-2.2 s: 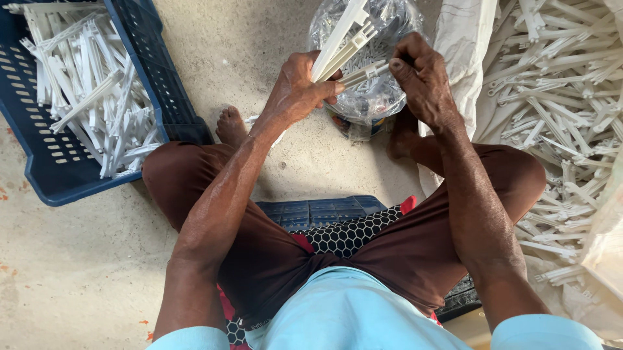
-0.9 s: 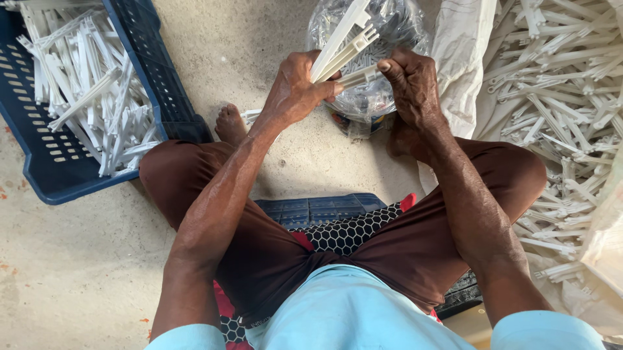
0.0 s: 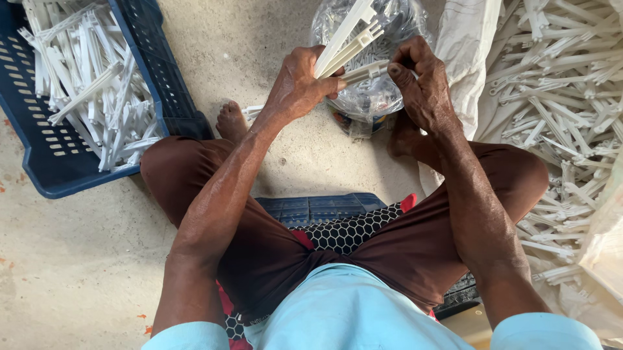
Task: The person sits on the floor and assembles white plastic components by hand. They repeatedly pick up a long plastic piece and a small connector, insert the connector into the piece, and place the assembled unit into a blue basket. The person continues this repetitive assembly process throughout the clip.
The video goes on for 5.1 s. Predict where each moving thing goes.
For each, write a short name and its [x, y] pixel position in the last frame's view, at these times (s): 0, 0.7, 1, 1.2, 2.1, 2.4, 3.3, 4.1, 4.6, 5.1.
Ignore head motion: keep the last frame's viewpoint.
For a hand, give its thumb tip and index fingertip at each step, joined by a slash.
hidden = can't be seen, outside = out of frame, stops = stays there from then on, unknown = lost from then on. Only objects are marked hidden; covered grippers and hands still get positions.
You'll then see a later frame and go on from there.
bunch of long white plastic pieces: [337, 42] [339, 44] [343, 45] [340, 46] [340, 44] [344, 46] [352, 52] [338, 50] [303, 25] [245, 31]
long white slotted plastic piece: [350, 77] [351, 79] [352, 79] [353, 79] [353, 78] [353, 79] [355, 77] [352, 84] [322, 54] hidden
left hand: [344, 83]/[338, 66] [345, 83]/[341, 64] [347, 85]/[342, 66] [346, 86]/[340, 66] [346, 82]/[341, 63] [348, 83]/[343, 66] [349, 84]/[343, 64] [345, 87]/[339, 70] [308, 55]/[301, 46] [91, 34]/[53, 12]
right hand: [398, 69]/[399, 71] [392, 64]/[400, 67] [390, 59]/[395, 73] [391, 60]/[398, 72] [390, 67]/[398, 69] [390, 53]/[391, 74] [391, 55]/[385, 80] [385, 64]/[401, 82] [406, 49]/[401, 68] [402, 61]/[385, 61]

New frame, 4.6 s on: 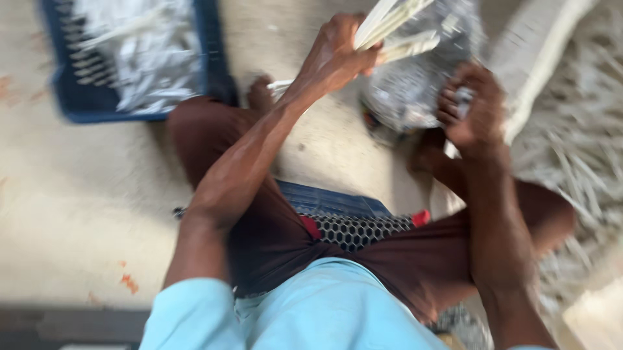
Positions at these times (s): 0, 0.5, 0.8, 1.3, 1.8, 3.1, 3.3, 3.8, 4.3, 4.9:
bunch of long white plastic pieces: [375, 21] [320, 13] [283, 7] [377, 38] [382, 39] [393, 47] [392, 46] [390, 47] [382, 40] [389, 43]
small white connector: hidden [466, 79] [461, 74] [457, 71] [453, 68] [442, 74] [440, 76] [435, 76] [420, 65] [427, 65]
left hand: [372, 52]/[366, 42] outside [291, 19]/outside [385, 71]/[378, 67] [383, 73]/[378, 67] [387, 78]/[382, 70] [387, 78]/[382, 71] [383, 78]/[379, 74] [374, 70]/[371, 62] [380, 69]/[372, 56]
right hand: [469, 69]/[459, 87] [462, 80]/[444, 76] [465, 77]/[456, 72] [466, 72]/[462, 74] [463, 73]/[468, 73] [455, 70]/[457, 67] [453, 72]/[454, 72] [447, 70]/[449, 78] [427, 67]/[428, 63] [438, 66]/[443, 71]

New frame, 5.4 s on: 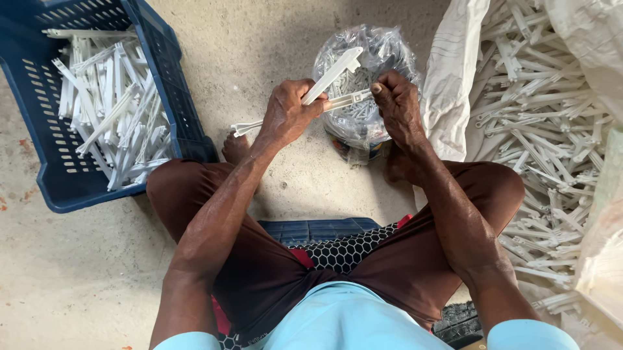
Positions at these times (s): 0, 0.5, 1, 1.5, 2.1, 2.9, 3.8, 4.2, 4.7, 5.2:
bunch of long white plastic pieces: [328, 78] [329, 79] [331, 81] [335, 86] [337, 86] [339, 86] stops
right hand: [374, 85]/[377, 98] [377, 88]/[379, 93] [378, 88]/[378, 101] [379, 89]/[381, 112] [380, 96]/[383, 114] [384, 95]/[382, 111] [376, 98]/[385, 112] [379, 102]/[385, 110] [378, 99]/[386, 108] [379, 96]/[385, 105]

